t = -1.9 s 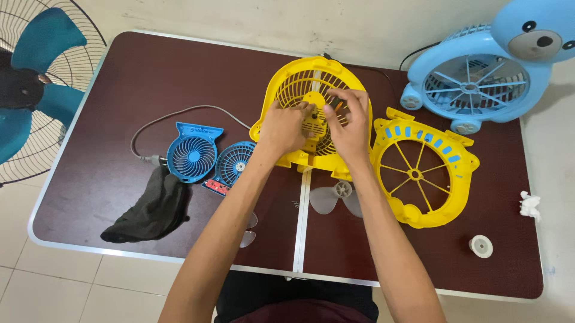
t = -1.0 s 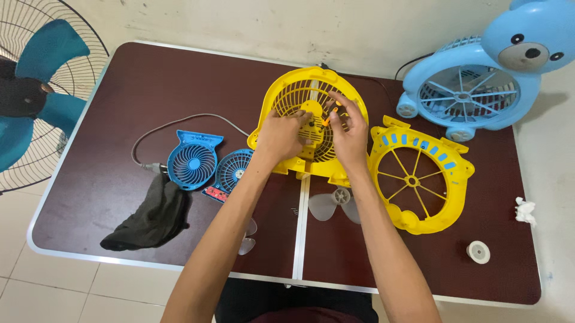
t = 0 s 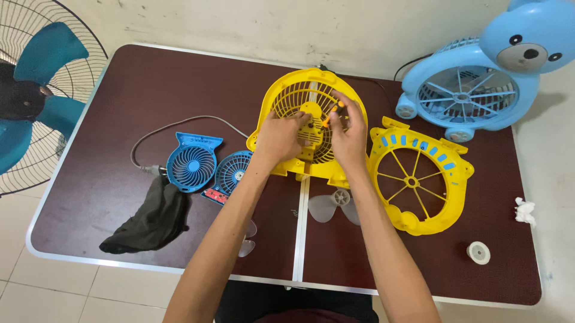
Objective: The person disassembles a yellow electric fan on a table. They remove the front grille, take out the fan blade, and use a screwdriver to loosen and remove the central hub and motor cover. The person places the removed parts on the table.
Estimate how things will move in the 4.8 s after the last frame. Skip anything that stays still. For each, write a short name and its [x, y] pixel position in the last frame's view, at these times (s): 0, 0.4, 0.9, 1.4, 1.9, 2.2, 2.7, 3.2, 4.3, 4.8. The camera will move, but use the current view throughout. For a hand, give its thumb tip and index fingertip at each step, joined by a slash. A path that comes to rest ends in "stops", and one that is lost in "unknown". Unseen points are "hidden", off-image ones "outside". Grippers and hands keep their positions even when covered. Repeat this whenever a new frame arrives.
right hand: [331, 114]/[334, 96] [328, 113]/[330, 96] [329, 113]/[333, 92] [330, 111]/[332, 95] [326, 111]/[329, 95] [321, 114]/[328, 99] [318, 117]/[330, 107] [320, 114]/[325, 100] [329, 112]/[337, 93] [324, 114]/[331, 99]

